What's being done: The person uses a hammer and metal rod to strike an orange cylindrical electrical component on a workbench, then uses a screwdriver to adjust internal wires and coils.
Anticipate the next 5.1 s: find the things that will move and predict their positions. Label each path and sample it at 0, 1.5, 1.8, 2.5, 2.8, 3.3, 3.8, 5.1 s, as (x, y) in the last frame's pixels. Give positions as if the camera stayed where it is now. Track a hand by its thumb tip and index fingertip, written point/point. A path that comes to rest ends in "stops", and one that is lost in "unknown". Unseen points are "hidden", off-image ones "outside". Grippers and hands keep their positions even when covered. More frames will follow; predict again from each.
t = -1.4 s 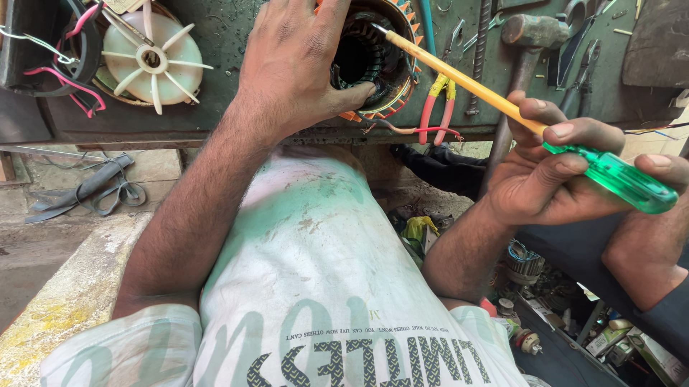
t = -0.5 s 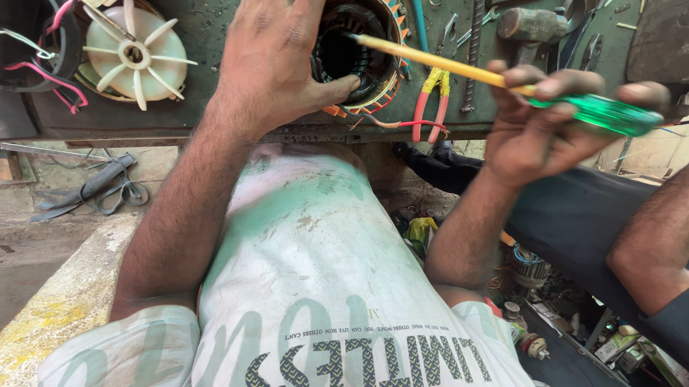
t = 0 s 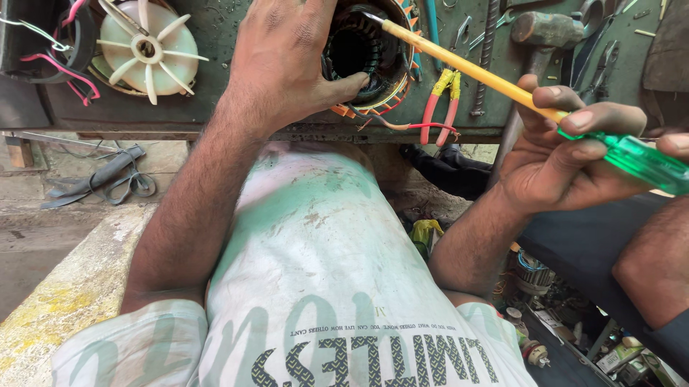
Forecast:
screwdriver with yellow shaft and green handle: (527, 100) (499, 116) (524, 124) (514, 150) (513, 157) (518, 153) (543, 153) (526, 148)
orange finned motor stator housing: (358, 54) (367, 53) (365, 55) (339, 46) (339, 47) (360, 52) (378, 58) (388, 52)
left hand: (352, 78)/outside (354, 71)/(347, 4) (342, 47)/(354, 3) (318, 1)/(316, 2) (329, 15)/outside (373, 70)/outside (382, 66)/outside (400, 74)/(401, 13)
right hand: (588, 148)/(682, 138) (562, 151)/(624, 139) (589, 172)/(658, 171) (572, 197)/(632, 196) (575, 206)/(629, 202) (563, 195)/(637, 207) (594, 203)/(681, 223) (573, 188)/(647, 197)

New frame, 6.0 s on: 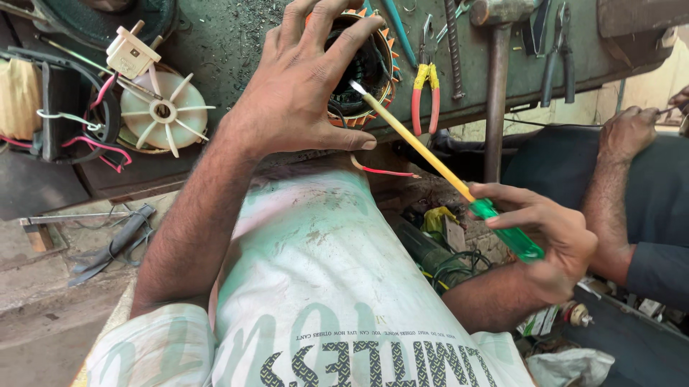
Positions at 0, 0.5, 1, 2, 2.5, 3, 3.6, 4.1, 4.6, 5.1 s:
screwdriver with yellow shaft and green handle: (444, 169) (406, 182) (402, 193) (406, 206) (409, 201) (419, 197) (416, 195) (415, 197) (409, 197) (396, 193)
orange finned motor stator housing: (344, 69) (349, 91) (365, 105) (368, 107) (366, 106) (371, 105) (372, 105) (375, 106) (376, 108) (369, 107)
left hand: (357, 146)/(368, 23) (336, 113)/(334, 19) (340, 119)/(338, 63) (335, 100)/(340, 64) (336, 97)/(338, 68) (340, 96)/(344, 67) (345, 96)/(348, 66) (348, 98)/(351, 68) (346, 98)/(351, 69) (341, 100)/(341, 65)
right hand: (488, 244)/(495, 215) (429, 250)/(426, 210) (411, 270)/(413, 227) (404, 282)/(413, 243) (413, 272)/(416, 231) (425, 267)/(430, 226) (424, 268)/(430, 224) (422, 269)/(427, 224) (409, 267)/(415, 228) (404, 262)/(409, 223)

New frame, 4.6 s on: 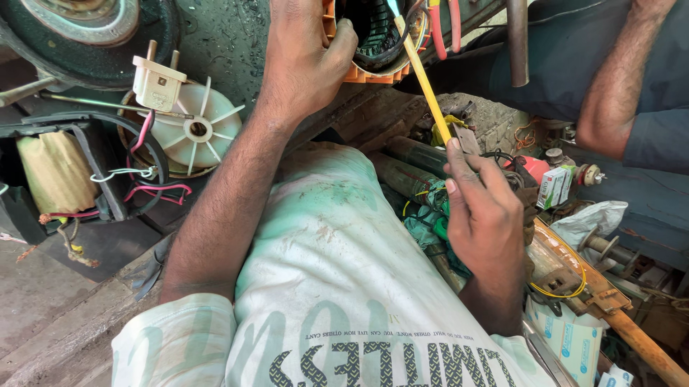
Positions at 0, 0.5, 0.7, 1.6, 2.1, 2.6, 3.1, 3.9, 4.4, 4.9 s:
screwdriver with yellow shaft and green handle: (436, 112) (422, 112) (416, 115) (402, 119) (455, 117) (504, 57) (487, 13) (481, 40) (489, 54) (493, 66)
orange finned motor stator housing: (374, 27) (367, 28) (363, 32) (361, 42) (345, 37) (335, 37) (320, 50) (328, 57) stops
left hand: (339, 26)/outside (333, 30)/outside (331, 29)/outside (322, 36)/(316, 15) (310, 34)/outside (320, 41)/outside (266, 40)/(230, 36) (274, 50)/(258, 55) (270, 54)/(254, 59) (271, 52)/(255, 60)
right hand: (452, 177)/(451, 140) (447, 175)/(444, 137) (441, 177)/(440, 138) (420, 185)/(420, 146) (496, 170)/(507, 157) (656, 83)/(606, 65) outside (519, 18)/outside (540, 28)/(624, 23) (568, 8)/(612, 22)

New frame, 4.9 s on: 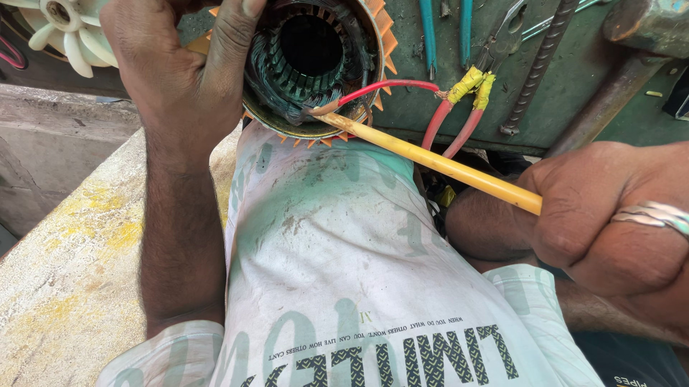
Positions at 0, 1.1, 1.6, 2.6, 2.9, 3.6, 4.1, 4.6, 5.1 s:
screwdriver with yellow shaft and green handle: (510, 193) (516, 201) (500, 200) (455, 213) (463, 218) (384, 247) (390, 236) (397, 230) (406, 209)
orange finned motor stator housing: (312, 62) (313, 62) (311, 62) (307, 60) (307, 61) (298, 53) (295, 47) (268, 48) (246, 54)
left hand: (245, 8)/(232, 1) (244, 4)/outside (242, 6)/outside (240, 3)/outside (237, 5)/outside outside outside outside (172, 6)/outside
right hand: (617, 210)/(632, 259) (643, 304)/(638, 255) (608, 317)/(638, 263) (554, 338)/(585, 325) (548, 344)/(598, 308) (453, 373)/(484, 362) outside/(470, 350) outside/(486, 334) (533, 314)/(500, 281)

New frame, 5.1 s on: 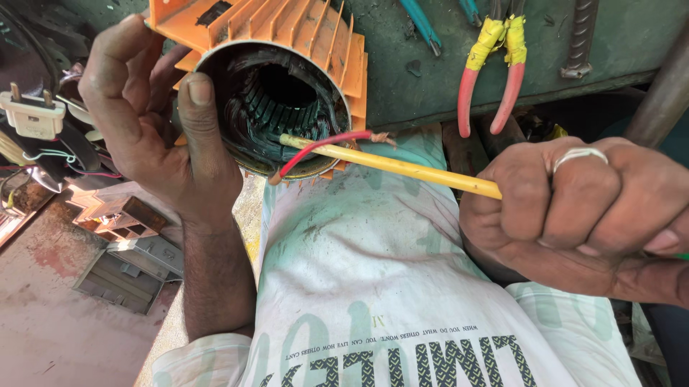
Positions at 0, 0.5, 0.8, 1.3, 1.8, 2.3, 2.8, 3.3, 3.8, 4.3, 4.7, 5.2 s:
screwdriver with yellow shaft and green handle: (484, 188) (507, 178) (504, 173) (507, 186) (499, 206) (500, 200) (499, 202) (492, 218) (474, 201) (461, 195) (464, 207) (495, 191)
orange finned motor stator housing: (276, 88) (279, 83) (287, 77) (281, 73) (287, 70) (291, 68) (296, 65) (301, 62) (298, 60) (312, 50) (307, 34) (323, 31)
left hand: (203, 78)/(145, 44) (179, 85)/(120, 32) (307, 129)/(272, 94) (251, 103)/(156, 3) (249, 114)/(193, 11) (243, 126)/(192, 4) (259, 87)/outside (230, 77)/outside (234, 58)/outside (243, 45)/outside (242, 34)/outside (252, 39)/outside
right hand: outside/(637, 256) outside/(658, 221) (570, 221)/(593, 180) (569, 236)/(605, 197) (553, 257)/(603, 227) (568, 251)/(552, 227) (566, 258)/(537, 224) (543, 270)/(532, 246) (522, 255)/(568, 247) (503, 258)/(544, 249) (505, 271)/(557, 265) (548, 260)/(634, 259)

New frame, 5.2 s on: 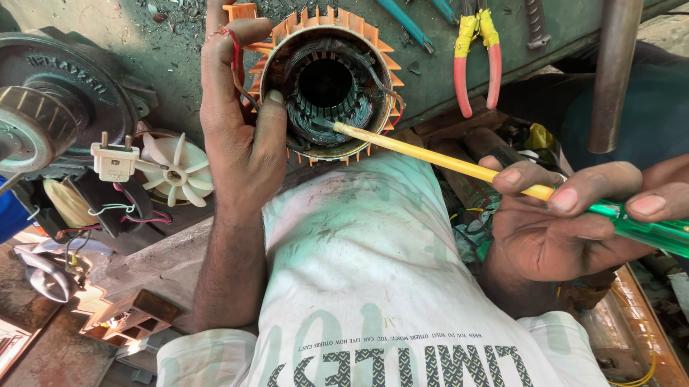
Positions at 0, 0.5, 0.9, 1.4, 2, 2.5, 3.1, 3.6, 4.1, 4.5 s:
screwdriver with yellow shaft and green handle: (506, 182) (502, 150) (368, 15) outside outside outside outside outside outside outside
orange finned motor stator housing: (326, 87) (326, 85) (328, 71) (329, 68) (334, 72) (336, 72) (336, 72) (335, 73) (335, 73) (341, 68)
left hand: (267, 106)/(261, 43) (268, 100)/(261, 33) (267, 83)/(260, 3) (272, 81)/(274, 5) (271, 81)/(252, 0) (275, 84)/(258, 3) (277, 81)/(260, 0) (277, 88)/(280, 19) (278, 94)/(282, 26) (267, 83)/(176, 20)
right hand: (576, 230)/(649, 203) (545, 190)/(577, 144) (438, 41)/(423, 8) outside outside outside outside outside outside outside

